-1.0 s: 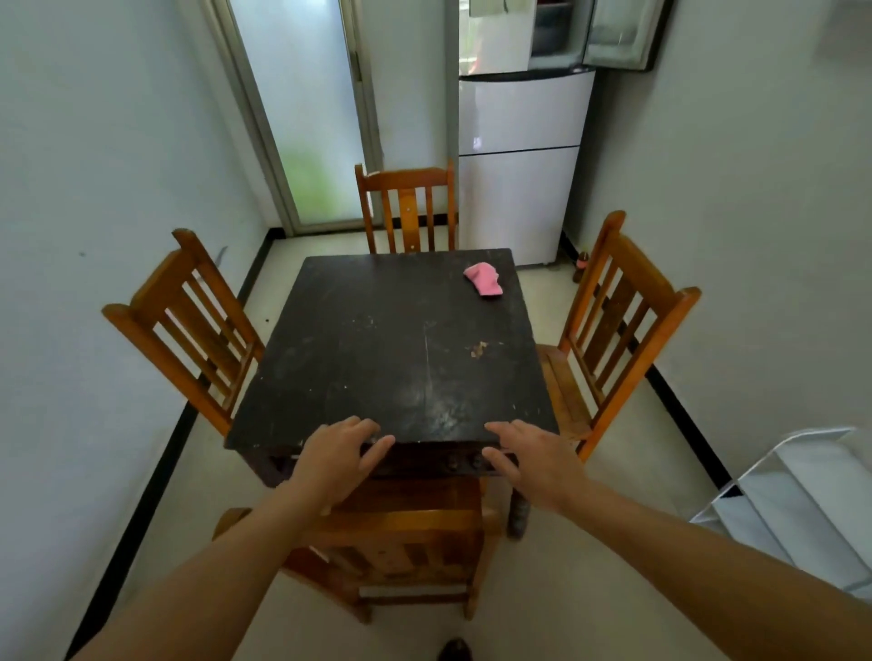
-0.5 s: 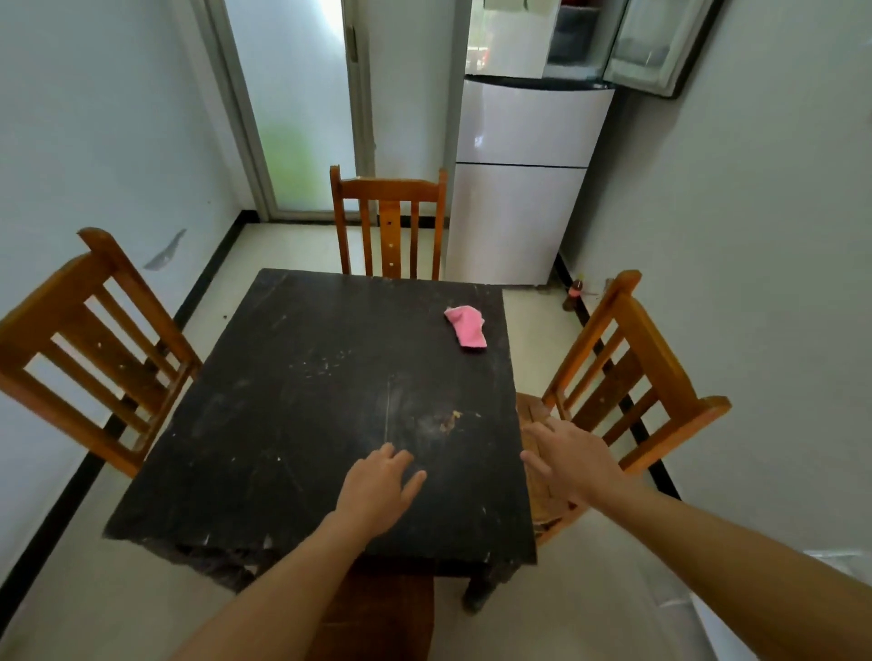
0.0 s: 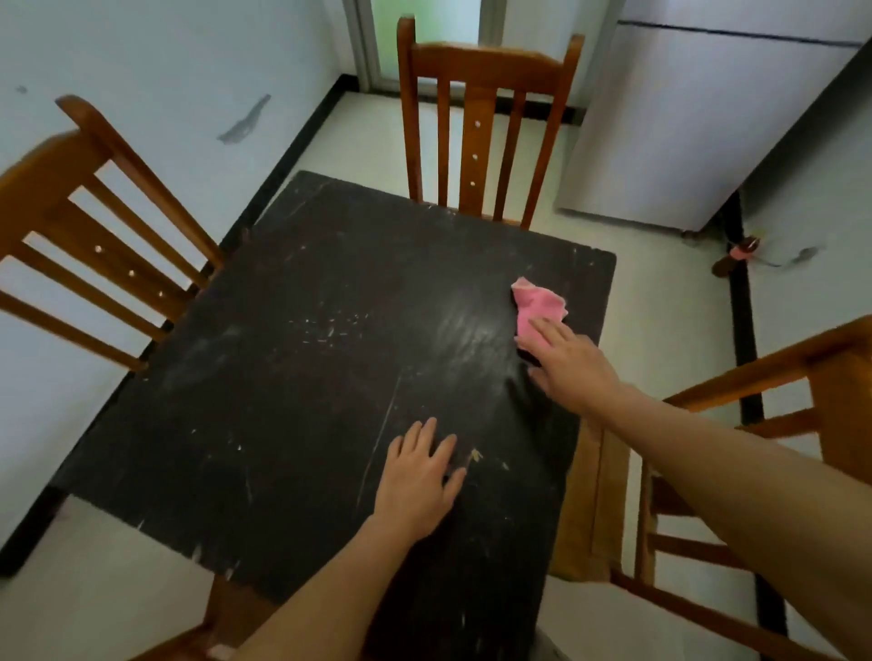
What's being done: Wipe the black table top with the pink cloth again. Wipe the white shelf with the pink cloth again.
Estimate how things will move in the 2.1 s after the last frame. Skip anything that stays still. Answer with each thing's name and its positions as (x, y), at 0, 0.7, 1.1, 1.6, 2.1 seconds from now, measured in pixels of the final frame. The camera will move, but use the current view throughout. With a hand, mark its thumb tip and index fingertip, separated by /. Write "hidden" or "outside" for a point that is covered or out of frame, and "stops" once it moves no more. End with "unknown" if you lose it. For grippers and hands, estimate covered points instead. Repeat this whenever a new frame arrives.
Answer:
pink cloth: (538, 308) (540, 340) (593, 551) outside outside
left hand: (464, 461)/(455, 423) (475, 458)/(462, 423) (481, 542)/(481, 504) outside outside
right hand: (529, 367)/(517, 332) (539, 371)/(531, 348) (599, 582)/(591, 533) outside outside

